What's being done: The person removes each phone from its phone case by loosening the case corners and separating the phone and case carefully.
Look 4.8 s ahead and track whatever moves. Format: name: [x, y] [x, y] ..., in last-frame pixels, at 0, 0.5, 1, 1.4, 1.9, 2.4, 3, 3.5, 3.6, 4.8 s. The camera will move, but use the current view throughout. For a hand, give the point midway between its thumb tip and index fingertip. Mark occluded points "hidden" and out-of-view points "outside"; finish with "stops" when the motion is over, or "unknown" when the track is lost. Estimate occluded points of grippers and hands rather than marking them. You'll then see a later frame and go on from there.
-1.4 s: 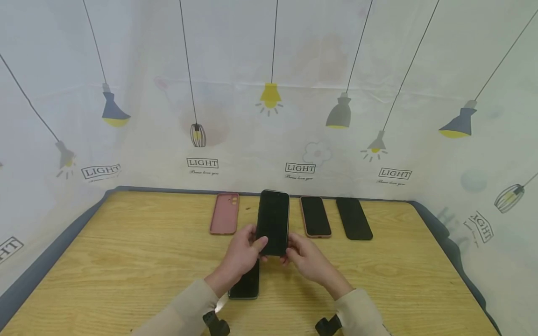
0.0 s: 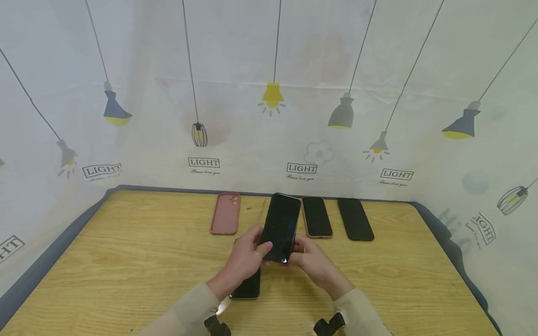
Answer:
silver-edged smartphone: [281, 228] [279, 228] [278, 228] [276, 228] [274, 228] [272, 227] [274, 227] [279, 230] [280, 230] [295, 233]
black phone case: [281, 228] [279, 228] [278, 228] [276, 228] [273, 228] [271, 227] [272, 227] [275, 230] [276, 230] [269, 223]
right hand: [283, 246] [281, 245] [280, 246] [278, 245] [279, 245] [286, 246] [284, 244] [289, 245] [290, 244] [306, 244]

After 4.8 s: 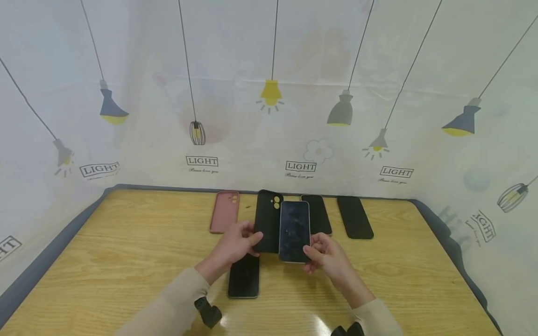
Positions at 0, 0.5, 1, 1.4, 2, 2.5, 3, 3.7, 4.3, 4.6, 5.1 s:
silver-edged smartphone: [294, 231] [297, 239] [297, 246] [296, 252] [295, 262] [293, 266] stops
black phone case: [268, 221] [266, 213] [267, 207] [267, 204] [266, 198] [266, 199] [265, 200] [267, 200] [267, 205] [268, 210] [269, 212]
left hand: [262, 231] [260, 223] [261, 216] [262, 214] [261, 208] [262, 209] [260, 211] [262, 209] [263, 212] [263, 214] [262, 219]
right hand: [305, 242] [306, 249] [306, 256] [305, 261] [304, 269] [303, 275] [304, 277] [306, 278] [308, 268] stops

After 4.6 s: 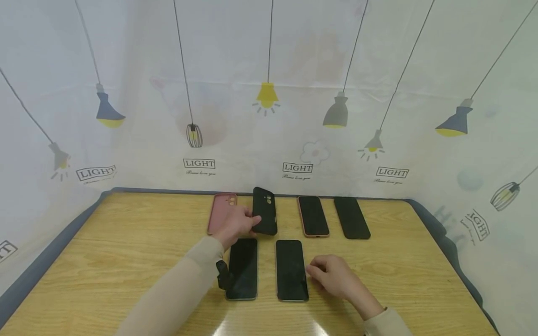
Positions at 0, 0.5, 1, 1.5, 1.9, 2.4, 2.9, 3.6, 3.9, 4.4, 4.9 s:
left hand: [260, 216] [259, 221] [259, 222] [258, 221] [259, 213] [265, 215] [273, 224] [282, 230] [282, 230] [280, 230] [276, 229]
right hand: [307, 268] [309, 268] [309, 267] [311, 265] [318, 254] [325, 239] [325, 229] [317, 227] [315, 230] [318, 226] [318, 222]

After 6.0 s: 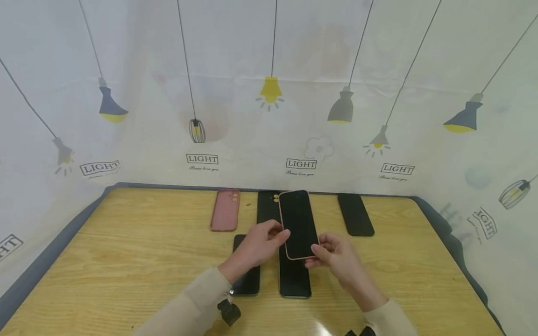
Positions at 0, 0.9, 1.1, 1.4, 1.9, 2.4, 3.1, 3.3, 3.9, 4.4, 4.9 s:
black smartphone: [299, 225] [294, 239] [297, 244] [301, 248] [303, 249] [302, 249] [305, 249] [303, 248] [298, 240] stops
pink phone case: [299, 225] [294, 240] [297, 245] [301, 248] [303, 249] [302, 249] [305, 249] [303, 248] [298, 240] stops
left hand: [287, 229] [285, 243] [289, 248] [292, 251] [295, 252] [292, 250] [292, 249] [292, 248] [286, 242] [286, 238] [289, 237]
right hand: [310, 242] [302, 251] [307, 236] [314, 223] [319, 225] [323, 228] [318, 222] [317, 221] [309, 234] [298, 257] [298, 261]

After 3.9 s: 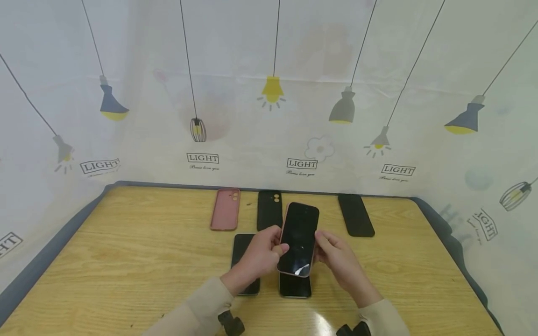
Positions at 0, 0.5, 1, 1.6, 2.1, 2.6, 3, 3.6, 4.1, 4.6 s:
right hand: [310, 234] [298, 257] [299, 261] [304, 265] [305, 265] [303, 264] [310, 260] [310, 259] [310, 253] [315, 249]

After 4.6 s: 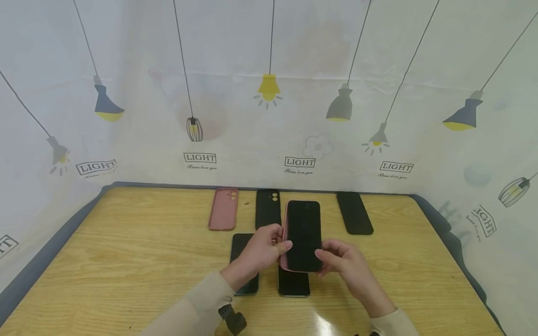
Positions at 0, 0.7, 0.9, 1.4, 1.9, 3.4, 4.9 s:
black smartphone: [304, 236] [327, 236] [333, 238] [341, 244] [341, 256] [339, 266] [338, 266]
pink phone case: [287, 235] [295, 232] [295, 230] [295, 226] [298, 218] [306, 208] [307, 209]
left hand: [290, 240] [287, 236] [286, 233] [286, 229] [290, 222] [301, 211] [301, 214]
right hand: [313, 247] [335, 247] [340, 248] [348, 253] [348, 264] [349, 273] [353, 263]

